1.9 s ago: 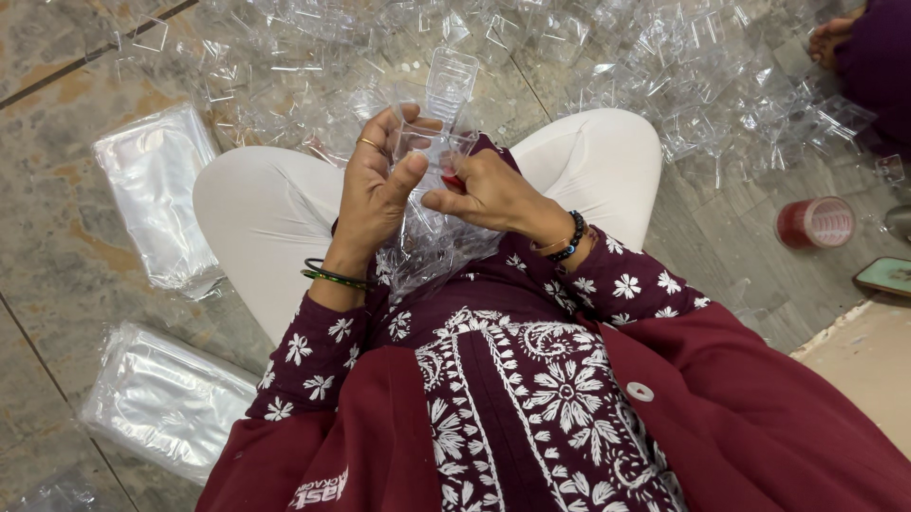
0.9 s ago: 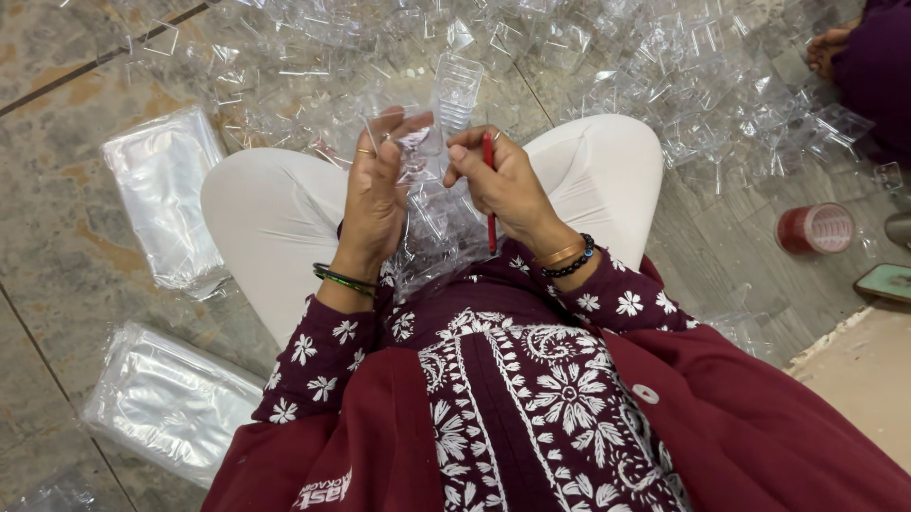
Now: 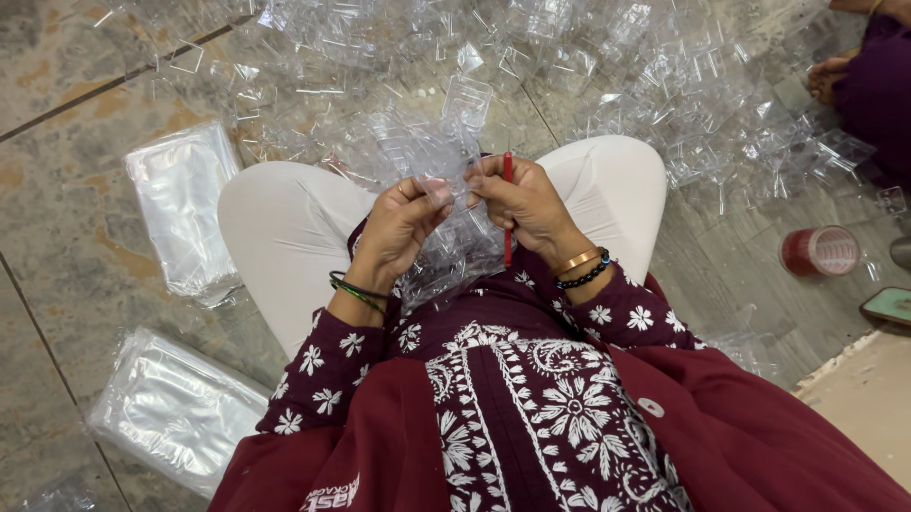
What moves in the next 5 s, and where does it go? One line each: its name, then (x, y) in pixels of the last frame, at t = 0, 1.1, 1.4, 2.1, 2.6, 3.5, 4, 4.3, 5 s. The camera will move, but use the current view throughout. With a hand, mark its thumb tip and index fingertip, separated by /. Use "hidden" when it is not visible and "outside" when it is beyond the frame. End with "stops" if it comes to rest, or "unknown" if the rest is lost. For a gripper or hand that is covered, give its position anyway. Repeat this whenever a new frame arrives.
red utility knife: (508, 203) (493, 210) (487, 211) (474, 213) (474, 225) (461, 205) (498, 187) (496, 205) (496, 200)
clear square plastic cup: (444, 178) (435, 174) (424, 171) (442, 181) (441, 183) (424, 167) (431, 164) (440, 179) (448, 188)
left hand: (439, 191)/(438, 188) (406, 161)/(424, 124) (404, 161)/(396, 122) (452, 178)/(431, 135) (450, 190)/(428, 142) (385, 165)/(388, 130) (405, 166)/(390, 134) (449, 192)/(429, 149) (445, 203)/(445, 195)
right hand: (479, 181)/(474, 178) (461, 190)/(458, 179) (471, 187)/(470, 181) (452, 244)/(487, 226) (444, 243)/(482, 237) (433, 230)/(467, 210) (459, 206)/(478, 191) (462, 208)/(478, 215) (468, 197)/(476, 204)

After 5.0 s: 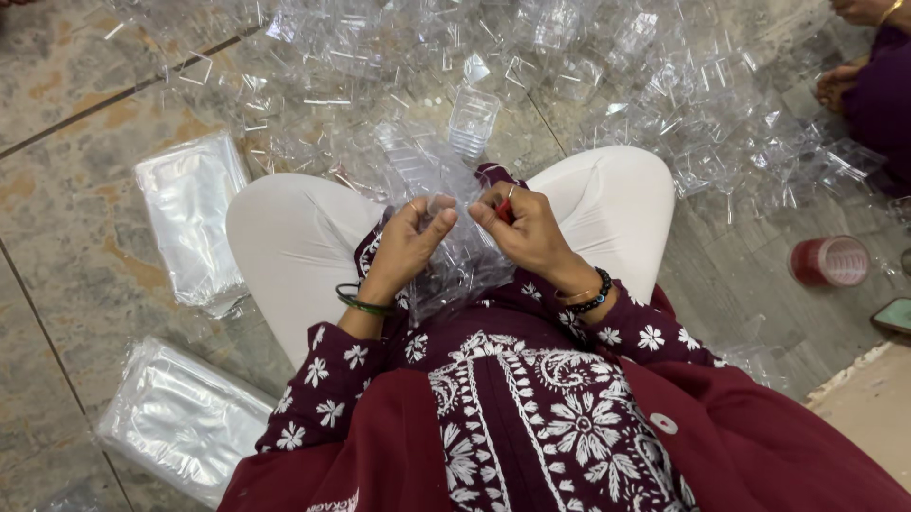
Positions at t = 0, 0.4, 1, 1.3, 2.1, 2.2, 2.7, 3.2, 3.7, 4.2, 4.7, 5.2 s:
red utility knife: (503, 210) (496, 201) (504, 133) (518, 140) (593, 112) (598, 138) (535, 219) (549, 209) (561, 161) (507, 213) (496, 241) (499, 190)
clear square plastic cup: (455, 202) (450, 175) (469, 127) (473, 115) (476, 104) stops
clear square plastic cup: hidden hidden hidden hidden (563, 76) (566, 96) (468, 138) (453, 191) (412, 186) (449, 216) (438, 214) (403, 203)
left hand: (451, 213)/(451, 204) (423, 194)/(422, 176) (453, 164)/(421, 108) (480, 168)/(464, 116) (435, 137)/(420, 103) (417, 134)/(415, 129) (471, 153)/(459, 119) (465, 200)/(444, 148) (420, 224)/(394, 149) (447, 267)/(412, 167) (449, 265)/(410, 180) (355, 184)/(401, 167)
right hand: (475, 208)/(482, 215) (466, 202)/(480, 201) (490, 131)/(503, 130) (500, 139)/(516, 127) (567, 75)/(567, 78) (583, 92)/(584, 94) (529, 171)/(527, 173) (518, 204)/(500, 211) (548, 178)/(531, 151) (478, 271)/(503, 216) (473, 260)/(477, 244) (505, 206)/(494, 175)

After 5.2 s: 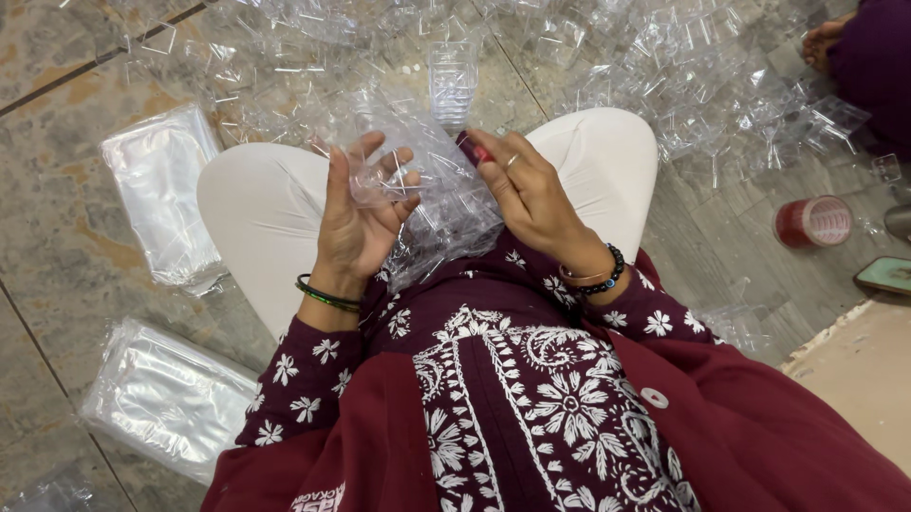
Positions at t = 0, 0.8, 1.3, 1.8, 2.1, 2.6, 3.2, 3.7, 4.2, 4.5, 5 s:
red utility knife: (480, 154) (486, 180) (500, 154) (460, 195) (450, 193) (487, 140) (472, 170) (488, 186) (515, 90) (488, 116) (564, 8)
clear square plastic cup: (382, 171) (416, 215) (433, 248) (420, 209) (419, 209) (407, 172) (411, 159) (434, 145) (468, 57) (457, 99) (458, 116)
left hand: (330, 151)/(379, 135) (397, 166)/(436, 210) (427, 192)/(451, 237) (404, 161)/(435, 194) (400, 164)/(432, 189) (386, 147)/(407, 146) (413, 161)/(384, 134) (417, 150)/(402, 141) (452, 139)/(396, 83) (461, 137)/(436, 85) (450, 162)/(420, 90)
right hand: (486, 170)/(473, 138) (483, 192)/(467, 167) (469, 172)/(453, 153) (466, 208)/(458, 182) (457, 206)/(450, 183) (487, 150)/(472, 157) (442, 181)/(442, 169) (460, 165)/(453, 175) (501, 86)/(506, 79) (483, 122)/(481, 109) outside

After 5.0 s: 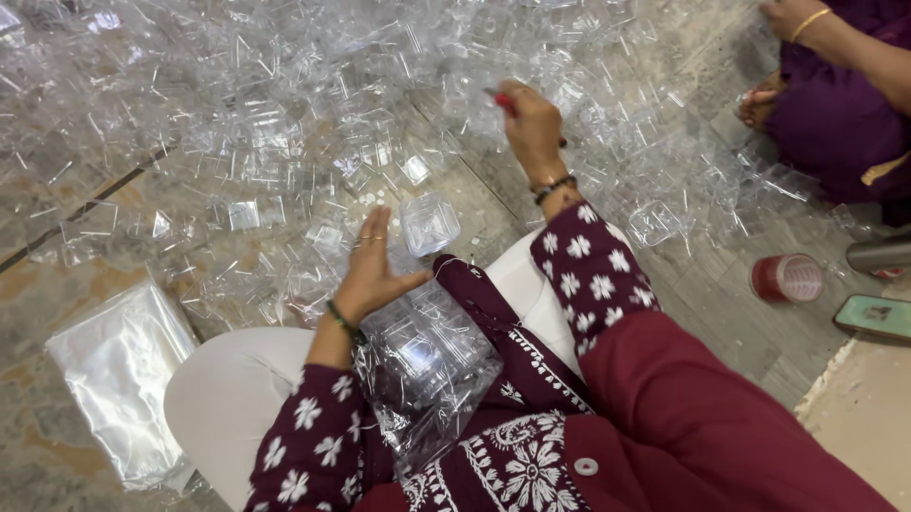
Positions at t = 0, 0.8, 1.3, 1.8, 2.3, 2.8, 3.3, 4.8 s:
red utility knife: (515, 110) (526, 229) (517, 234) (534, 216) (486, 237) (441, 239) (422, 245) (490, 259)
clear square plastic cup: (477, 100) (470, 187) (469, 197) (385, 168) (419, 233) (392, 219) (353, 257) (380, 301)
left hand: (427, 269)/(385, 205) (442, 169)/(445, 163) (453, 178)/(437, 176) (439, 186)/(344, 140) (436, 263)/(400, 216) (383, 256)/(346, 215) (313, 244)/(324, 225) (410, 345)/(345, 273)
right hand: (500, 94)/(499, 81) (514, 201)/(505, 162) (496, 217)/(498, 176) (501, 210)/(501, 167) (477, 213)/(457, 184) (404, 261)/(413, 200) (381, 296)/(384, 211) (462, 260)/(444, 246)

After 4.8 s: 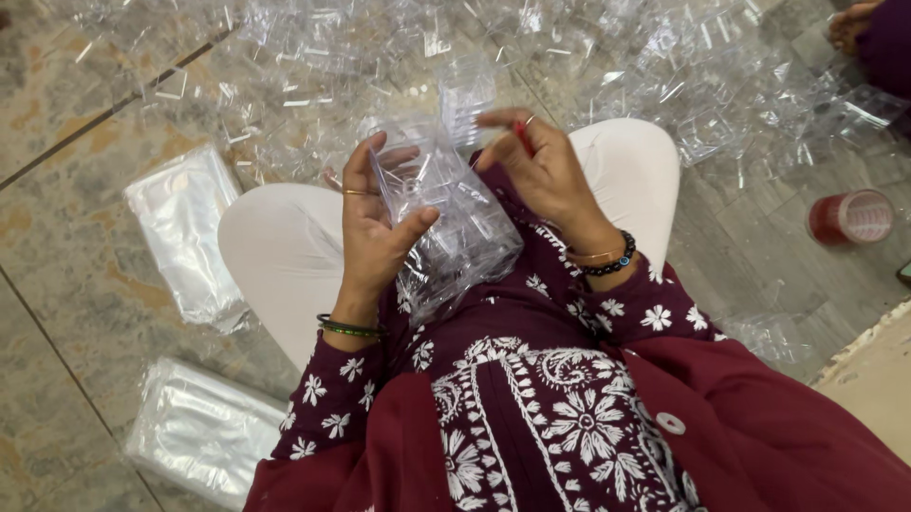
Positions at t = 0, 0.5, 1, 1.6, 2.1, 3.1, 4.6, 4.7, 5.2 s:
red utility knife: (524, 138) (491, 165) (490, 169) (556, 44) (518, 76) (618, 89) (516, 194) (523, 192) (519, 221)
clear square plastic cup: (413, 174) (415, 186) (417, 185) (480, 41) (463, 87) (470, 60) stops
clear square plastic cup: hidden hidden hidden hidden hidden (588, 40) (455, 160) (460, 164) (454, 174)
left hand: (437, 210)/(382, 137) (367, 187)/(402, 151) (363, 176)/(439, 180) (459, 139)/(405, 68) (488, 135)/(462, 85) (410, 124)/(399, 107) (457, 193)/(440, 166) (454, 197)/(438, 167) (429, 177)/(426, 182)
right hand: (495, 131)/(480, 126) (451, 185)/(446, 136) (447, 195)/(442, 137) (505, 57)/(541, 11) (497, 113)/(486, 65) (603, 44)/(601, 44) (508, 142)/(483, 151) (516, 146)/(493, 150) (482, 211)/(475, 195)

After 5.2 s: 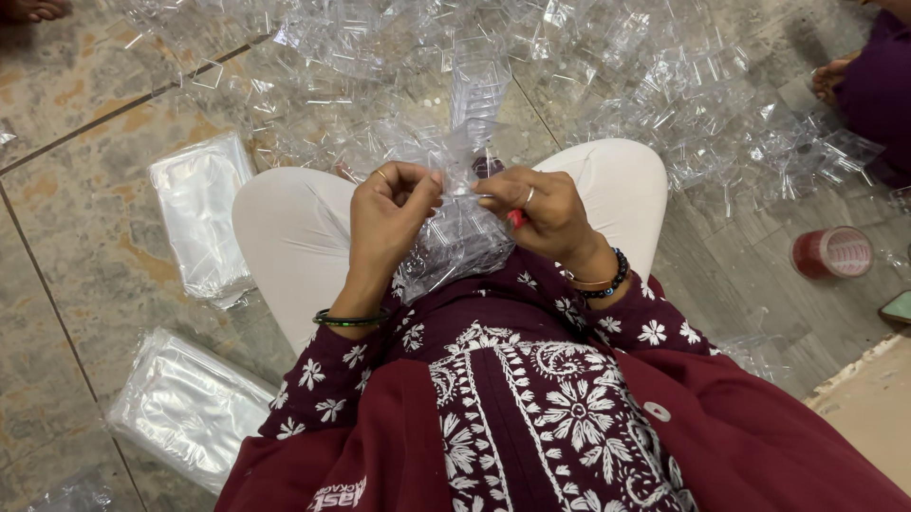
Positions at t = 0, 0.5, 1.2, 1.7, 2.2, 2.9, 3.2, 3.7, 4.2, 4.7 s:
red utility knife: (515, 216) (546, 179) (481, 175) (475, 204) (469, 202) (512, 200) (498, 183) (438, 249) (489, 196) (509, 193)
clear square plastic cup: (458, 171) (449, 191) (407, 165) (443, 172) (420, 175) (438, 162) (416, 167) (413, 187) (424, 181) (417, 202)
left hand: (435, 173)/(431, 179) (399, 148)/(457, 170) (413, 172)/(397, 123) (449, 194)/(408, 133) (423, 185)/(405, 137) (460, 208)/(401, 148) (451, 195)/(391, 155) (447, 184)/(404, 149) (426, 221)/(394, 147) (381, 213)/(442, 185)
right hand: (481, 205)/(476, 187) (502, 195)/(491, 192) (484, 189)/(479, 175) (446, 222)/(462, 212) (446, 208)/(469, 217) (487, 176)/(483, 158) (465, 205)/(491, 180) (429, 252)/(436, 253) (494, 207)/(482, 175) (510, 203)/(493, 181)

